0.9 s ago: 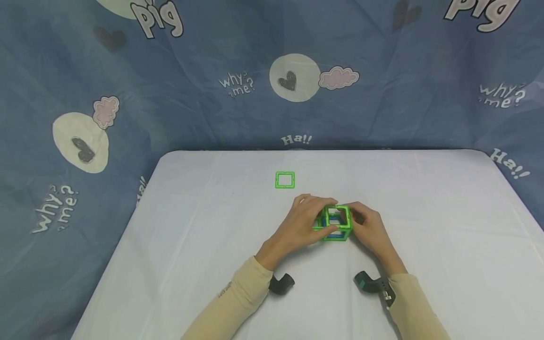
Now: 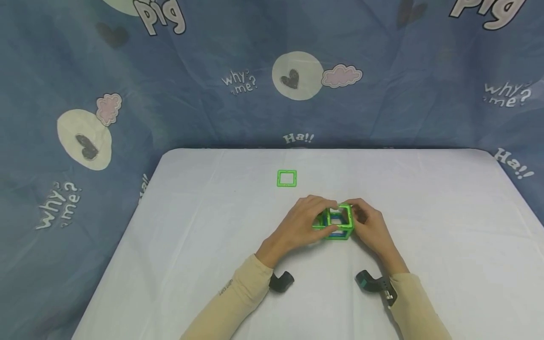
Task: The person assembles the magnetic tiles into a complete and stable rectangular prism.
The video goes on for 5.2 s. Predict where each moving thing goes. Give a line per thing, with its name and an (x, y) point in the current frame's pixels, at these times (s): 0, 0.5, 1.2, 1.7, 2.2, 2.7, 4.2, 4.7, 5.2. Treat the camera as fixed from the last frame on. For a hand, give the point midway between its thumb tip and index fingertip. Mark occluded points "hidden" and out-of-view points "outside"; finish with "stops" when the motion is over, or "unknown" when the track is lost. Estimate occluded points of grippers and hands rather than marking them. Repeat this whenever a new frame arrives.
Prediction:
left hand: (328, 218) (321, 227) (320, 229) (322, 230) (315, 212) (290, 184) (276, 187) stops

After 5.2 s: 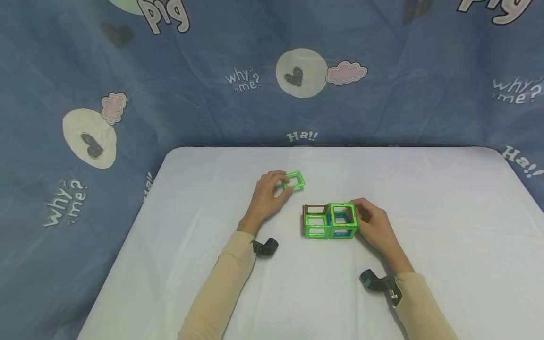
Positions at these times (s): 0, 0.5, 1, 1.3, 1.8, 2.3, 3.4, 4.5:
green square magnetic tile: (293, 180) (298, 183) (307, 195) (309, 199) (314, 204) (316, 208) (316, 214) (316, 216)
left hand: (282, 185) (286, 188) (294, 200) (296, 203) (301, 206) (304, 211) (305, 216) (309, 219)

